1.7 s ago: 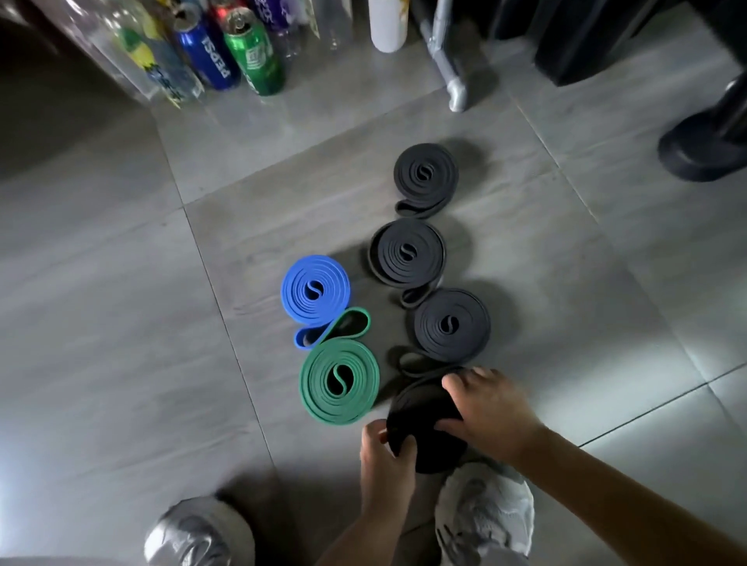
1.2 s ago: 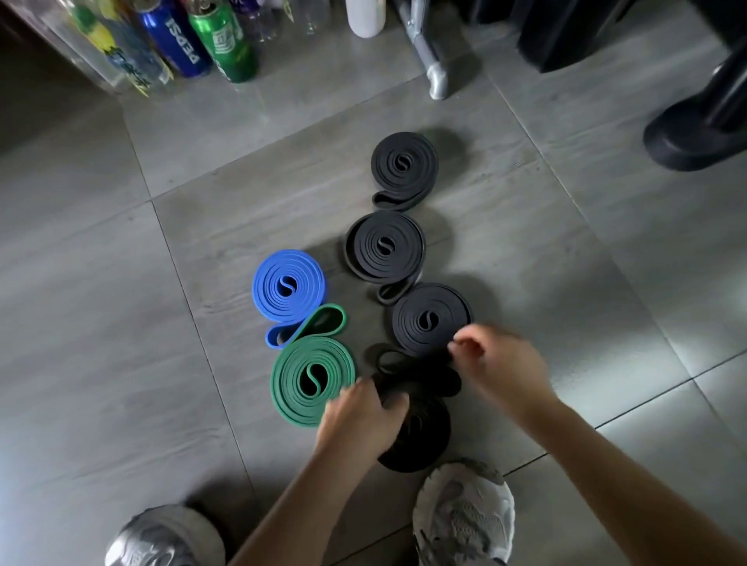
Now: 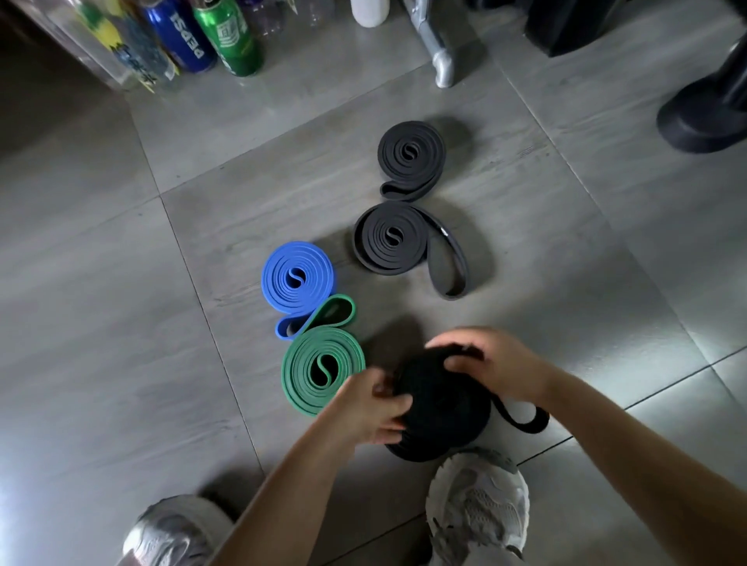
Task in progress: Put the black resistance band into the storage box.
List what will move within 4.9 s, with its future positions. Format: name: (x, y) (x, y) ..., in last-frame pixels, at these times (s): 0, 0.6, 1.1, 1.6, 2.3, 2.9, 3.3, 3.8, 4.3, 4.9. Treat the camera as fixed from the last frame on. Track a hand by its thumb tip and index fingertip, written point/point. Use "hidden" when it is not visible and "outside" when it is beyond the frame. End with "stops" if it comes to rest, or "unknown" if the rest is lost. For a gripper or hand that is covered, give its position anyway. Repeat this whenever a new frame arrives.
coiled black resistance band: (441, 394) (422, 412) (421, 423) (421, 423) (421, 423) hidden hidden hidden hidden hidden
coiled black resistance band: (393, 237) (393, 237) (397, 234) (398, 233) (423, 376) (421, 413) (421, 424) (421, 424) (421, 424) hidden
coiled black resistance band: (411, 152) (411, 152) (411, 152) (411, 152) (411, 152) (411, 152) (411, 152) (415, 155) (419, 247) (413, 420)
left hand: (410, 401)/(402, 386) (389, 410)/(365, 403) (363, 241)/(356, 243) (381, 238)/(368, 216) (398, 370)/(385, 363) (368, 390)/(366, 394) (377, 233)/(371, 224) (390, 170)/(383, 157) (378, 256)/(377, 249) (386, 430)/(371, 431)
right hand: (444, 362)/(426, 347) (418, 386)/(420, 359) (442, 243)/(456, 230) (409, 243)/(424, 234) (441, 374)/(435, 341) (437, 393)/(438, 371) (446, 220)/(459, 205) (423, 179)/(434, 159) (436, 229)/(432, 207) (426, 389)/(414, 359)

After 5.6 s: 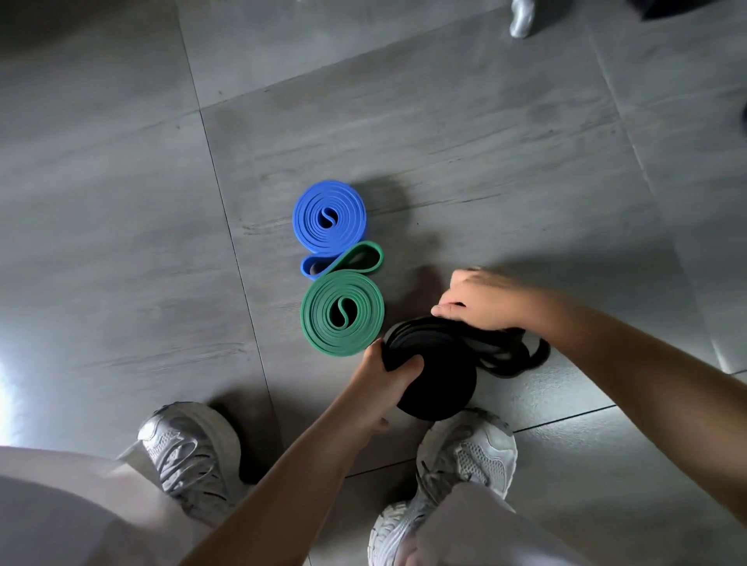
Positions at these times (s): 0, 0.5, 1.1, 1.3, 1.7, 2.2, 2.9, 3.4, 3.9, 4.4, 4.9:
coiled black resistance band: (430, 370) (428, 367) (375, 101) hidden hidden hidden hidden hidden hidden outside outside
left hand: (421, 354)/(397, 339) (419, 356)/(410, 351) (363, 77)/(359, 108) unknown
right hand: (429, 309)/(437, 314) (428, 358)/(438, 322) (383, 115)/(393, 81) unknown

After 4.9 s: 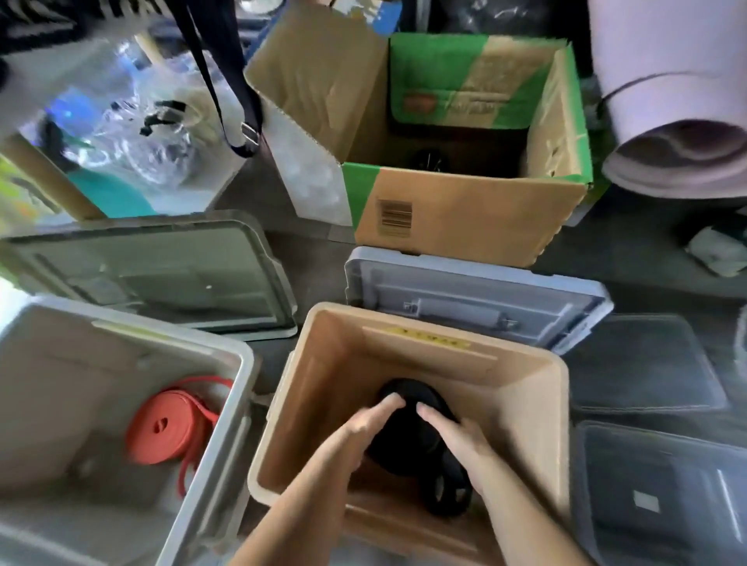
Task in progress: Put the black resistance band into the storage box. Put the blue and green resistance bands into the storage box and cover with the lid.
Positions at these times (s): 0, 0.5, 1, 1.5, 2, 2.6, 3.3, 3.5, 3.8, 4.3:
left hand: (405, 393)/(383, 410) (364, 432)/(348, 446) unknown
right hand: (414, 399)/(440, 412) (457, 473)/(491, 423) unknown

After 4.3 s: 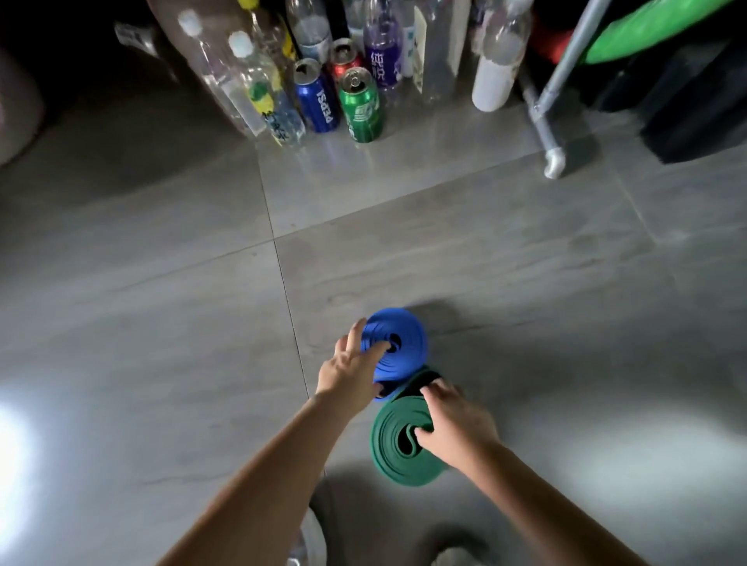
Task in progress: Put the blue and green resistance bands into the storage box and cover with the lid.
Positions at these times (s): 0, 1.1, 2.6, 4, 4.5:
coiled blue resistance band: (393, 343) hidden hidden outside outside
coiled green resistance band: (410, 440) hidden hidden outside outside

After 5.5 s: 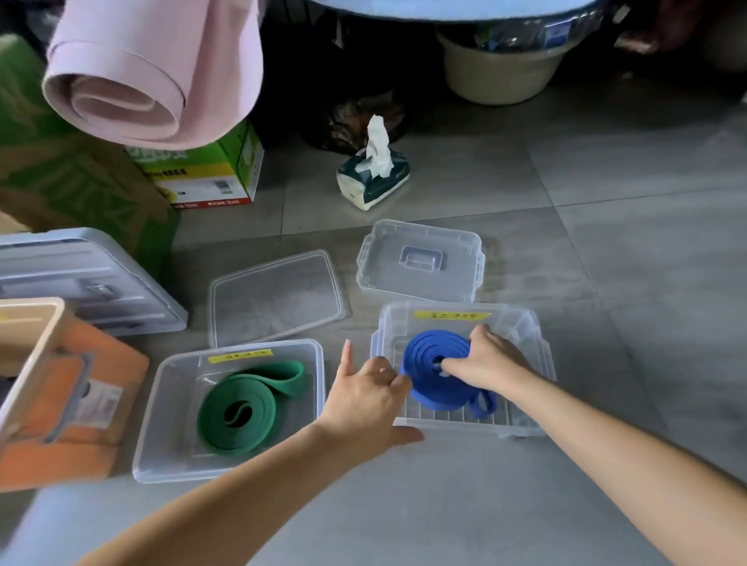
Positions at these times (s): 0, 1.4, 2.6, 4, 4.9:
coiled blue resistance band: (440, 369) (420, 381) stops
clear lid with handle: (420, 261) (424, 249) (436, 376) (451, 361) (450, 348)
left hand: (421, 423)/(403, 377) (357, 290)/(352, 277) (356, 339)/(351, 348) (384, 349)/(359, 324) (222, 367)/(201, 351)
right hand: (439, 363)/(470, 350) (478, 274)/(477, 276) (480, 325)/(490, 316) (508, 343)/(538, 327) (313, 308)/(310, 304)

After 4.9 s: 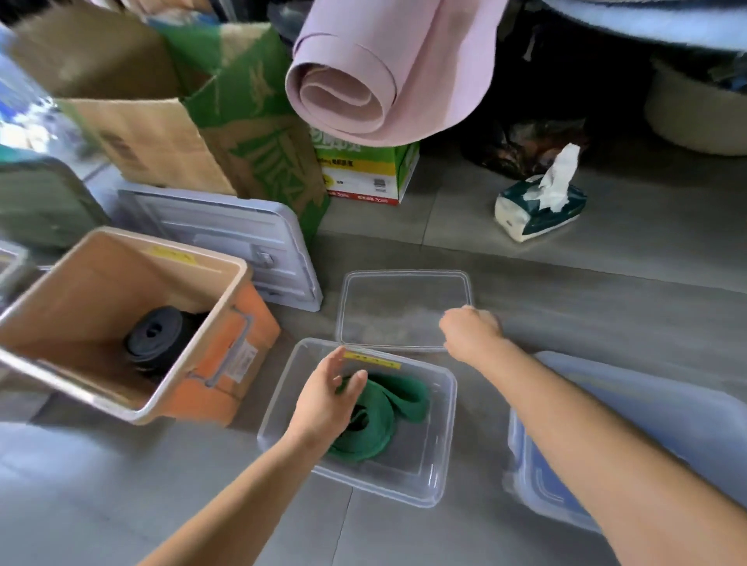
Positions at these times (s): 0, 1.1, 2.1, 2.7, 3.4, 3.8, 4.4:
flat clear plastic lid: (405, 309) (375, 344) (369, 415) (373, 417) (370, 416) (358, 411) (358, 411)
left hand: (362, 370)/(342, 344) (304, 332)/(296, 316) (300, 401)/(284, 375) (343, 424)/(279, 363) (343, 425)/(296, 371) (295, 343)/(271, 324) (136, 260)/(125, 224)
right hand: (452, 334)/(446, 327) (469, 287)/(449, 284) (429, 357)/(437, 374) (381, 428)/(437, 365) (386, 431)/(425, 370) (367, 384)/(386, 323) (239, 212)/(269, 177)

